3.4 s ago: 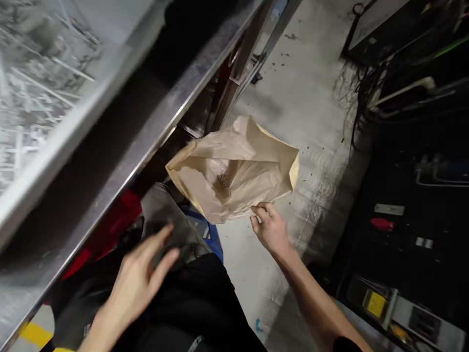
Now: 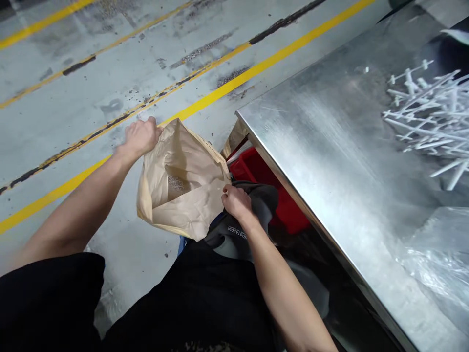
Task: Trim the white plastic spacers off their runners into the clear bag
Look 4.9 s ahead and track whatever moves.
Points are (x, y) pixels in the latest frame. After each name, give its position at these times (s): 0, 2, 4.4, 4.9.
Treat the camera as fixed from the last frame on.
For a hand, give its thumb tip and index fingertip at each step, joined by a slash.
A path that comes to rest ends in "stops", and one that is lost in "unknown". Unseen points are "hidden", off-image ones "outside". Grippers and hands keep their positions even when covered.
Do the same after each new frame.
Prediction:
brown paper sack: (183, 181) (158, 181) (186, 163) (184, 161)
large bunch of white plastic runners: (432, 117) (432, 117) (169, 181) hidden
left hand: (163, 130)/(153, 125) (206, 158)/(196, 154) (124, 184)/(128, 185) unknown
right hand: (219, 195)/(224, 190) (241, 221)/(234, 197) (163, 185)/(168, 169) outside

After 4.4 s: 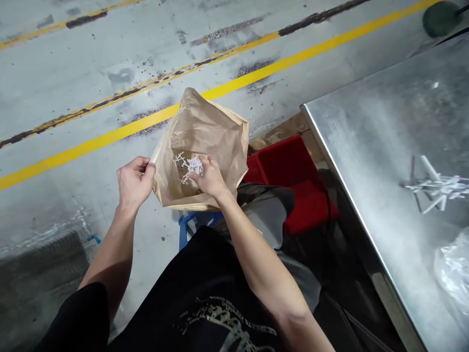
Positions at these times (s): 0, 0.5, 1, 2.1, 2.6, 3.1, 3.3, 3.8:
brown paper sack: (202, 152) (207, 149) (219, 145) (219, 145) (219, 145) (219, 145) (219, 145) (215, 166)
few white plastic runner scraps: outside outside outside hidden (400, 167) (216, 154) hidden hidden
right hand: (190, 171)/(195, 155) outside unknown

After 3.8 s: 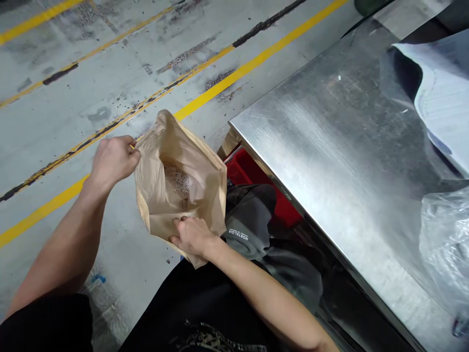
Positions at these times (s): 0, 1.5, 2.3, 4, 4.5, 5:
brown paper sack: (181, 186) (189, 174) (184, 175) (248, 206) stops
metal nail clipper: (461, 324) (461, 324) (461, 324) (461, 324) (434, 307) outside
left hand: (138, 152)/(137, 147) (223, 184)/(217, 176) (141, 175)/(131, 175) outside unknown
right hand: (172, 239)/(176, 228) (337, 328)/(323, 301) (216, 193)/(221, 188) outside (416, 302)/(449, 301) outside

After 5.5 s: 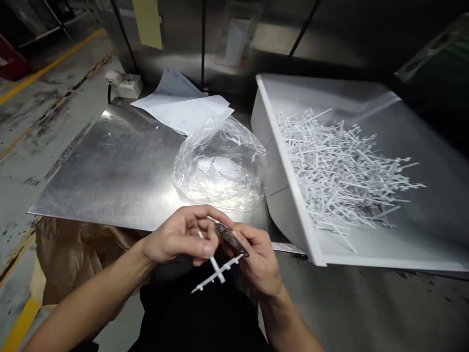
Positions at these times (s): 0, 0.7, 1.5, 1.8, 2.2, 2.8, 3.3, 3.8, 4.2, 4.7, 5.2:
metal nail clipper: (231, 239) (216, 198) (238, 187) (236, 193) (234, 193) (228, 195) (227, 196) (226, 195) (227, 191) stops
white plastic runner with spacers: (218, 272) (213, 211) (215, 187) (211, 197) (217, 198) stops
left hand: (219, 255)/(232, 230) (217, 193)/(222, 192) (207, 185)/(211, 182) (205, 196)/(206, 190) (210, 196)/(212, 195) (211, 197)/(213, 195) (209, 196)/(215, 195) (211, 197)/(217, 195) (211, 197)/(218, 197) (209, 197)/(214, 195) (209, 197)/(214, 194)
right hand: (231, 229)/(220, 250) (215, 222)/(210, 203) (233, 192)/(232, 183) (231, 201)/(230, 189) (229, 202)/(228, 189) (228, 201)/(220, 195) (226, 201)/(220, 193) (227, 201)/(219, 194) (228, 194)/(220, 194) (230, 193)/(222, 192) (227, 196)/(219, 191)

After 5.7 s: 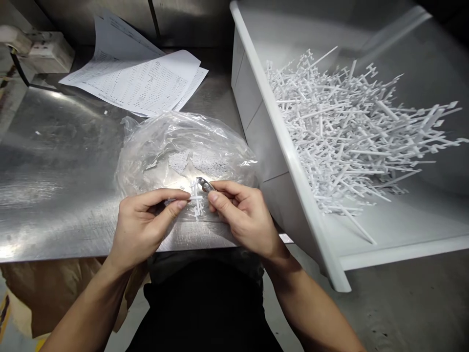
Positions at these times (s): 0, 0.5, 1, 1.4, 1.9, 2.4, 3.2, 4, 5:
metal nail clipper: (206, 186) (204, 199) (202, 196) (202, 201) (202, 202) (202, 202) (201, 202) (211, 188) (211, 189)
white plastic runner with spacers: (196, 199) (187, 191) (187, 189) (187, 187) (188, 186) (189, 186) (190, 189) (198, 199) (203, 203)
left hand: (184, 199)/(190, 196) (178, 190)/(176, 186) (178, 189)/(177, 184) (181, 187)/(179, 182) (181, 189)/(182, 183) (181, 189)/(181, 183) (179, 191)/(183, 187) (187, 196)/(195, 198) (189, 202)/(198, 201)
right hand: (205, 191)/(199, 191) (204, 206)/(197, 200) (203, 202)/(192, 198) (201, 208)/(193, 203) (200, 209)/(192, 205) (200, 209)/(193, 207) (202, 205)/(191, 201) (209, 195)/(204, 187) (211, 194)/(205, 184)

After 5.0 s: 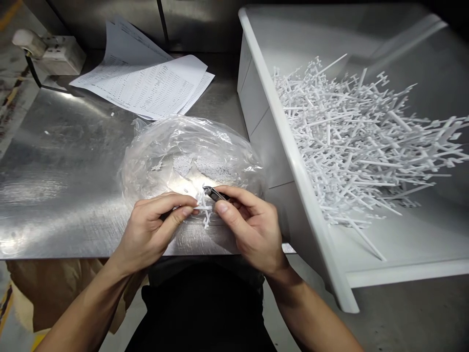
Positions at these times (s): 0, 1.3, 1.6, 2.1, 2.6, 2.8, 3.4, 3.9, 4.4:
metal nail clipper: (214, 195) (212, 196) (210, 188) (211, 195) (209, 196) (209, 196) (210, 191) (221, 185) (217, 208)
white plastic runner with spacers: (205, 208) (206, 213) (206, 206) (208, 208) (209, 208) (209, 204) (208, 202) (205, 195) (192, 196)
left hand: (191, 206)/(200, 206) (195, 213)/(200, 225) (193, 206)/(205, 207) (194, 207)/(204, 207) (197, 209)/(206, 207) (197, 208)/(206, 206) (198, 206)/(205, 203) (191, 197)/(200, 196) (181, 196)/(190, 193)
right hand: (213, 200)/(208, 189) (213, 199)/(209, 190) (214, 190)/(210, 184) (212, 199)/(209, 190) (211, 197)/(208, 190) (211, 197)/(208, 193) (207, 188)/(211, 193) (211, 192)/(224, 185) (209, 215)/(217, 203)

